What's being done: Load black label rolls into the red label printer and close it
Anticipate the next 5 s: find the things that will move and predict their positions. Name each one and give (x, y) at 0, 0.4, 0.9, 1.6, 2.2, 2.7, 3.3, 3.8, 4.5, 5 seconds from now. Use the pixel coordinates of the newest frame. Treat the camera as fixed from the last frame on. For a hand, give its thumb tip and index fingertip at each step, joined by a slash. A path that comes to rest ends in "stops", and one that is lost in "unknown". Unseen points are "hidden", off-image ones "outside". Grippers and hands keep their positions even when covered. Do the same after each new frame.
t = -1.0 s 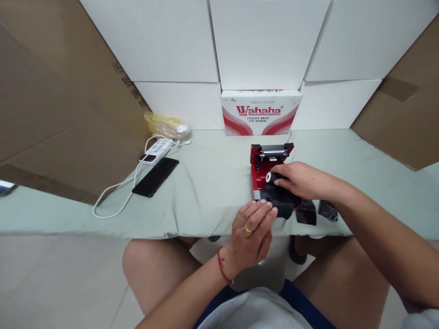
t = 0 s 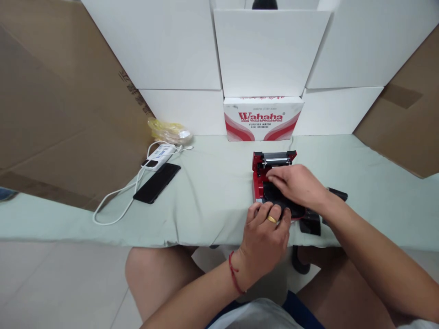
matte black label roll with white core: (275, 192) (277, 194) hidden hidden (275, 193) (325, 163) hidden hidden hidden (330, 183)
glossy black label roll: (310, 224) (310, 224) (310, 224) (310, 224) (310, 224) (310, 224) (308, 197) (296, 193) (285, 188) (271, 191)
left hand: (286, 223)/(291, 210) (293, 225)/(296, 212) (289, 230)/(298, 219) (262, 197)/(248, 165) (239, 180)/(239, 176) (246, 174)/(242, 172) (250, 168)/(241, 182) (245, 177)/(244, 176) (253, 176)/(249, 180) (254, 178)/(250, 181)
right hand: (272, 175)/(267, 177) (275, 163)/(268, 154) (295, 199)/(272, 193) (303, 235)/(283, 214) (280, 187)/(275, 187) (328, 167)/(318, 157) (309, 187)/(302, 181) (307, 197)/(291, 191) (286, 190)/(274, 184) (274, 182)/(267, 176)

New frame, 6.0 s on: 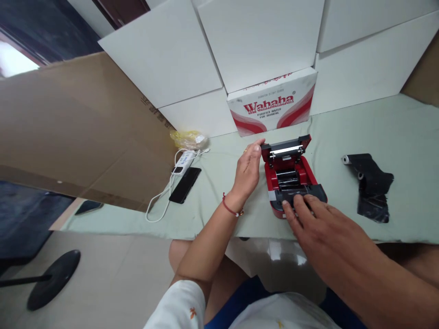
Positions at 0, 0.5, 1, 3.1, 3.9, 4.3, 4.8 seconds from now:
matte black label roll with white core: (360, 164) (360, 164) (360, 164) (360, 164) (360, 164) (360, 171) (308, 183)
glossy black label roll: (288, 180) hidden hidden (288, 191) (328, 181) stops
left hand: (258, 145)/(269, 140) (273, 189)/(282, 188) (276, 182)/(277, 178) (249, 200)/(251, 201) (247, 199)/(250, 199) (246, 199)/(250, 200) (254, 214)/(263, 212)
right hand: (303, 229)/(282, 204) (302, 225)/(283, 206) (303, 232)/(282, 215) (279, 184)/(279, 176) (360, 144)/(353, 144) (356, 164)/(352, 163) (321, 190)/(302, 185)

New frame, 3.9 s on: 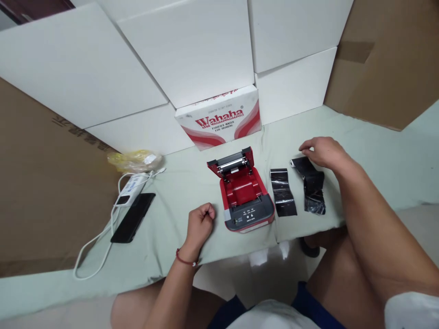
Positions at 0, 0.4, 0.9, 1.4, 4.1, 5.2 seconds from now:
matte black label roll with white core: (304, 167) (303, 173) (244, 204) (240, 193) (243, 188) (286, 158)
crinkled black label roll: (314, 195) (314, 195) (314, 195) (314, 195) (314, 195) (259, 199)
left hand: (207, 221)/(210, 221) (205, 223)/(210, 223) (204, 244)/(212, 240) (251, 243)/(256, 226) (215, 216)/(215, 216) (222, 198)/(219, 200)
right hand: (297, 151)/(294, 150) (299, 167)/(298, 166) (259, 207)/(246, 203) (243, 187)/(242, 186) (248, 186)/(244, 180) unknown

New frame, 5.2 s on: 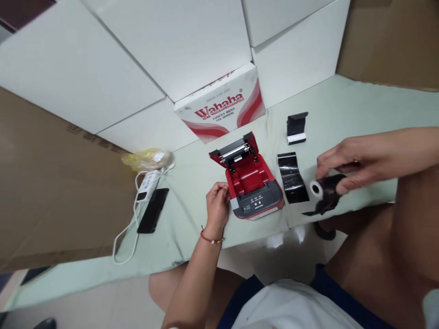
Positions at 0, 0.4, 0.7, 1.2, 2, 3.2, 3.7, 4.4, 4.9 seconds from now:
matte black label roll with white core: (296, 130) (296, 130) (296, 130) (296, 130) (296, 130) (296, 130) (296, 130) (296, 130) (299, 155)
crinkled black label roll: (260, 185) (249, 188) (247, 182) (248, 180) (248, 180) (248, 180) (277, 173) (327, 160) (327, 160)
left hand: (229, 187)/(227, 189) (228, 188)/(229, 190) (228, 188)/(230, 190) (230, 188)/(232, 191) (210, 156)/(218, 146) (237, 202)/(216, 171) (204, 243)/(205, 248) (196, 223)/(198, 240) (203, 237)/(211, 241)

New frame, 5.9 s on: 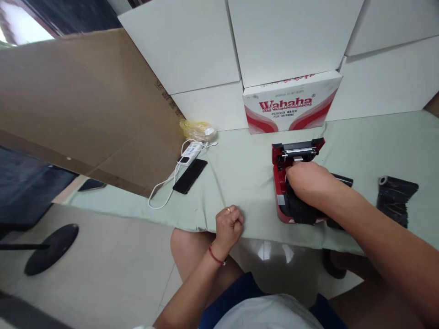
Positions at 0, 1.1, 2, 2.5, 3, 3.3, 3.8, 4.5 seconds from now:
matte black label roll with white core: (299, 194) (297, 185) (297, 185) (297, 185) (297, 185) (297, 185) (297, 185) (378, 185)
left hand: (234, 221)/(240, 227) (234, 212)/(244, 216) (296, 157)/(301, 156) (296, 196)/(300, 192) (287, 199)/(269, 156) (282, 199)/(268, 160) (281, 201)/(269, 169) (230, 220)/(236, 223)
right hand: (298, 181)/(292, 187) (310, 220)/(303, 207) (318, 228)/(306, 213) (318, 224)/(305, 212) (320, 223)/(304, 210) (325, 225)/(305, 210) (312, 204)/(302, 202) (380, 178)/(365, 169)

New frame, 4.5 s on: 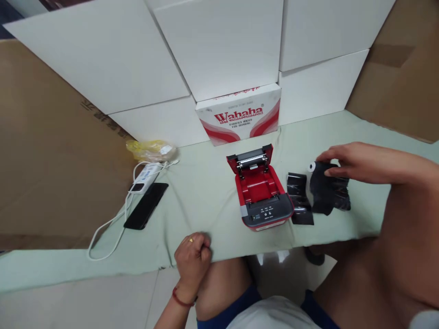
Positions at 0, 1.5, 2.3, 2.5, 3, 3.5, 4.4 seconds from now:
glossy black label roll: (298, 192) (257, 191) (260, 191) (260, 191) hidden hidden (258, 194)
left hand: (200, 247)/(207, 249) (198, 251)/(207, 252) (194, 208)/(203, 206) (221, 161)/(229, 150) (253, 199)/(261, 195) (247, 206)/(229, 170) (200, 251)/(203, 259)
right hand: (324, 171)/(314, 165) (261, 181)/(255, 183) (272, 238)/(259, 225) (274, 238)/(259, 225) (275, 237)/(260, 226) (280, 239)/(261, 225) (265, 186)/(261, 186)

